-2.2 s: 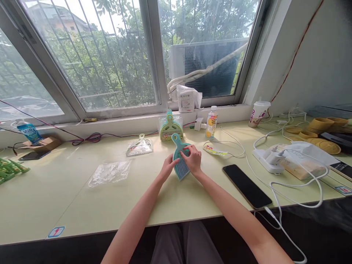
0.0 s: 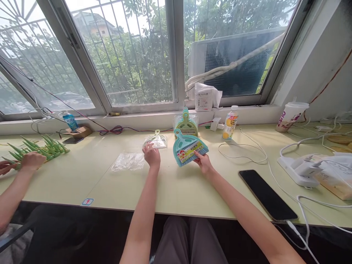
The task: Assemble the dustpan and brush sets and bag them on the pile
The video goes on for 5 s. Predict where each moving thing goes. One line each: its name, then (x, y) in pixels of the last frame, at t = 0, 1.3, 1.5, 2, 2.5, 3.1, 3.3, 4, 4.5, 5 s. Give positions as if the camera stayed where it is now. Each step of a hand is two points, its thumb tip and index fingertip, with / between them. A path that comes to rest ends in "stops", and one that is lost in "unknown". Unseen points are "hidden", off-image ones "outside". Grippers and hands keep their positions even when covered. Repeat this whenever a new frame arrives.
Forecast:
teal dustpan and brush set: (188, 148) (186, 154) (183, 159) (188, 153) (185, 151) (186, 150) (188, 148) stops
colorful printed label card: (191, 152) (189, 156) (187, 162) (190, 155) (189, 155) (189, 154) (190, 152) (189, 152) (193, 150) (192, 151)
clear plastic bag: (129, 161) (155, 145) (156, 142) (169, 139) (169, 134) (181, 133) (184, 131) (185, 132) (187, 133) (187, 135)
left hand: (155, 149)/(154, 144) (163, 154)/(165, 155) (158, 150)/(161, 149) (168, 149)/(172, 151) (164, 142)/(165, 140) (172, 145)/(174, 141) (175, 148)/(175, 142) (179, 150)/(179, 143) (187, 155)/(185, 147) (178, 147)/(185, 146)
right hand: (194, 151)/(194, 149) (192, 154)/(191, 151) (190, 158)/(188, 153) (193, 153)/(193, 151) (191, 152)/(191, 149) (192, 152)/(192, 150) (193, 151)/(193, 149) (193, 150)/(193, 148) (196, 149)/(197, 148) (196, 149)/(196, 147)

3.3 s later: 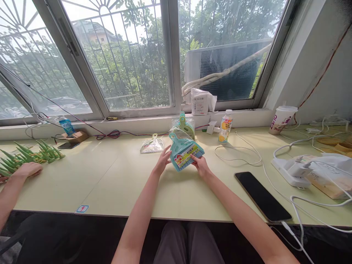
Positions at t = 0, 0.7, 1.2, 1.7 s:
left hand: (172, 152)/(172, 145) (176, 154)/(176, 147) (183, 158)/(182, 151) (175, 150)/(182, 150)

